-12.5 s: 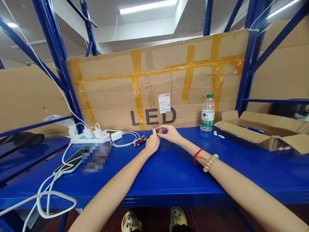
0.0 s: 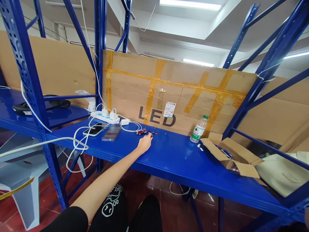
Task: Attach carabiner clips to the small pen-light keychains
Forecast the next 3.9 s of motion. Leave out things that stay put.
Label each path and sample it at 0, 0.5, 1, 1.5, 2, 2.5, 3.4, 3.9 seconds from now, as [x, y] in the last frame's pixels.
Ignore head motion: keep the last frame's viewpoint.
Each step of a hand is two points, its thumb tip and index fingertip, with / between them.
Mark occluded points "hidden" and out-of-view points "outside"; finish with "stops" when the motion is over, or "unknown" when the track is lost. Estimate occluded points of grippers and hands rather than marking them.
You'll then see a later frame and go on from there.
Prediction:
red pen-light body: [150, 135] [151, 136] [148, 133] [149, 134] [150, 128] [148, 128] [151, 132] [150, 130]
left hand: [152, 137]/[152, 137] [152, 138]/[152, 137] [149, 134]/[149, 134] [150, 135]/[150, 135] [151, 127]/[152, 130] [150, 127]/[151, 129] [155, 133]/[157, 133] [153, 130]/[155, 130]

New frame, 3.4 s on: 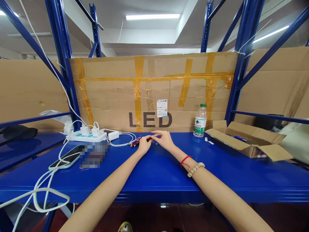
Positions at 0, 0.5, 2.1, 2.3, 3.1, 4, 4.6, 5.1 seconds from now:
red pen-light body: [148, 139] [147, 137] stops
left hand: [152, 139]/[155, 138] [150, 136]/[151, 135] [149, 133]/[151, 134] [148, 133]/[150, 134] [147, 131]/[149, 136] [150, 138]/[149, 138] stops
right hand: [152, 135]/[151, 132] [157, 143]/[157, 144] [199, 130]/[199, 129] [172, 135]/[171, 132] [157, 142]/[154, 138] [157, 142]/[157, 142] [155, 135]/[154, 138] [153, 135]/[152, 139]

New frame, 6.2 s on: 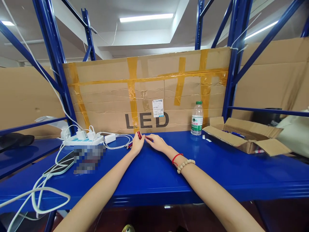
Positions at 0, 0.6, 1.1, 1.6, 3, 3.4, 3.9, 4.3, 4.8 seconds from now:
red pen-light body: [140, 135] [137, 135] [139, 137] [140, 137] [139, 137] [139, 137] [138, 135] [142, 139] [145, 139]
left hand: [144, 135]/[142, 136] [145, 136]/[140, 136] [145, 137]/[141, 138] [144, 137]/[142, 138] [149, 137]/[143, 137] [147, 132]/[145, 138] [145, 131]/[144, 136] [142, 132]/[145, 138] [147, 139]/[149, 139]
right hand: [146, 139]/[145, 140] [146, 140]/[144, 139] [145, 141]/[145, 145] [146, 140]/[145, 143] [147, 136]/[146, 138] [144, 135]/[144, 138] [144, 135]/[143, 138] [146, 132]/[146, 136] [147, 136]/[149, 140]

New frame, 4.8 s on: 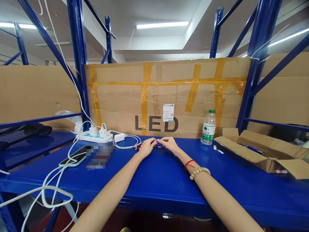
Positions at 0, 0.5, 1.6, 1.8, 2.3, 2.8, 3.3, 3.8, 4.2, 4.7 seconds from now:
left hand: [156, 142]/[159, 143] [157, 140]/[160, 140] [158, 144]/[159, 147] [158, 143]/[159, 145] [156, 146]/[159, 143] [155, 142]/[158, 140] [155, 141]/[156, 142] [154, 140]/[155, 141] stops
right hand: [157, 139]/[158, 143] [158, 138]/[159, 143] [158, 146]/[159, 146] [158, 143]/[160, 146] [154, 143]/[158, 146] [155, 140]/[157, 143] [155, 139]/[156, 142] [154, 139]/[155, 141] [155, 139]/[154, 139] [154, 141]/[153, 139]

